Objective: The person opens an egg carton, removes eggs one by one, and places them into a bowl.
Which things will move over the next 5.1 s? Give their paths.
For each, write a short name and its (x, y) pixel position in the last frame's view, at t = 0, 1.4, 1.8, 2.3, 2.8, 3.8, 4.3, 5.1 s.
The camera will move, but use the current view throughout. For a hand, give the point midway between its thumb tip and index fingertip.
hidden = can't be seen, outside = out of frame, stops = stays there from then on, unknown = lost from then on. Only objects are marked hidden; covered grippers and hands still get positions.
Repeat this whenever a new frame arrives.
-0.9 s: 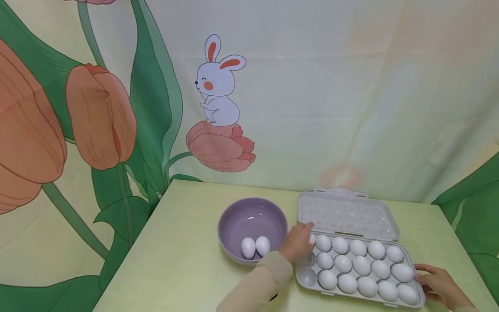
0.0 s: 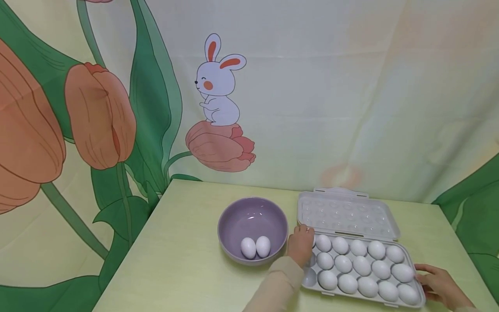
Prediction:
white egg: (313, 239) (313, 235) (298, 225) (257, 217) (243, 223) (242, 229) (243, 230) (238, 226)
left hand: (297, 229) (299, 226) (286, 218) (253, 211) (238, 216) (237, 223) (237, 222) (267, 213)

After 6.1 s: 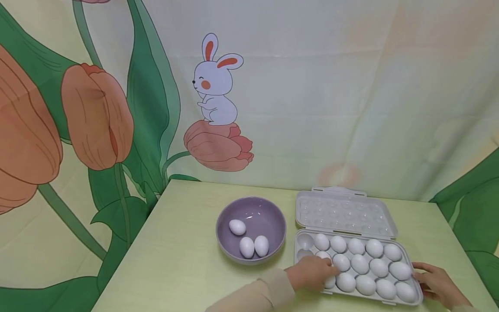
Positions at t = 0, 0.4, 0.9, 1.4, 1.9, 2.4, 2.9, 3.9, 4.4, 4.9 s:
white egg: (328, 281) (329, 281) (328, 279) (317, 250) (279, 217) (259, 218) (259, 222) (260, 224) (261, 225) (257, 225)
left hand: (314, 266) (313, 266) (314, 265) (304, 241) (273, 213) (255, 214) (253, 218) (253, 223) (254, 223) (262, 214)

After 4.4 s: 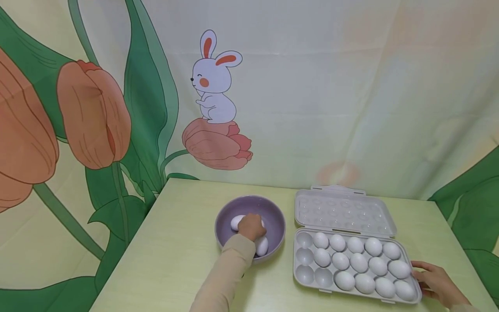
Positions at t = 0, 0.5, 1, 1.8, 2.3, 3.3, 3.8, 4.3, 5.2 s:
white egg: (322, 257) (322, 257) (322, 257) (326, 258) (326, 250) (285, 208) (270, 216) (271, 221) (275, 225)
left hand: (254, 222) (261, 213) (299, 222) (308, 247) (312, 242) (277, 202) (264, 211) (263, 217) (266, 219)

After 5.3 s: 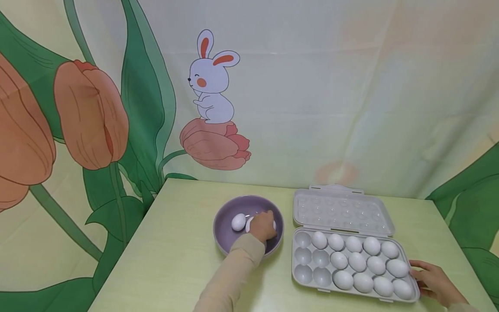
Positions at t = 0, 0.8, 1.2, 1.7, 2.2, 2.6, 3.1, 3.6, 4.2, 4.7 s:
white egg: (273, 224) (275, 226) (270, 225) (263, 225) stops
white egg: (319, 239) (319, 239) (319, 239) (319, 239) (319, 239) (322, 241) (324, 240) (321, 218) (276, 215) (246, 229)
left hand: (264, 219) (265, 220) (266, 213) (296, 206) (309, 226) (307, 229) (307, 230) (308, 212) (271, 206) (243, 219)

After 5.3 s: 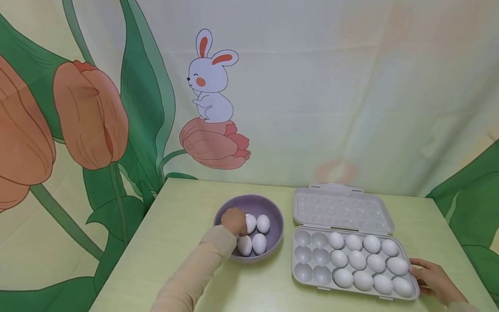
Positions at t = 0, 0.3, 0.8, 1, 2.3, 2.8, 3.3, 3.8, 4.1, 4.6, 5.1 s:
white egg: (343, 277) (343, 277) (343, 277) (343, 277) (343, 277) (343, 277) (343, 277) (343, 277) (347, 280) (347, 279) (334, 246)
left hand: (236, 222) (234, 221) (233, 222) (233, 221) (234, 220) (274, 215) (323, 252) (326, 265) (328, 265) (329, 264) (320, 248)

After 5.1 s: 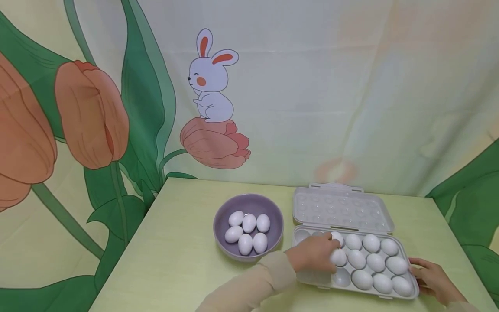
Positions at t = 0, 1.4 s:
white egg: (334, 245) (235, 238)
left hand: (319, 247) (234, 227)

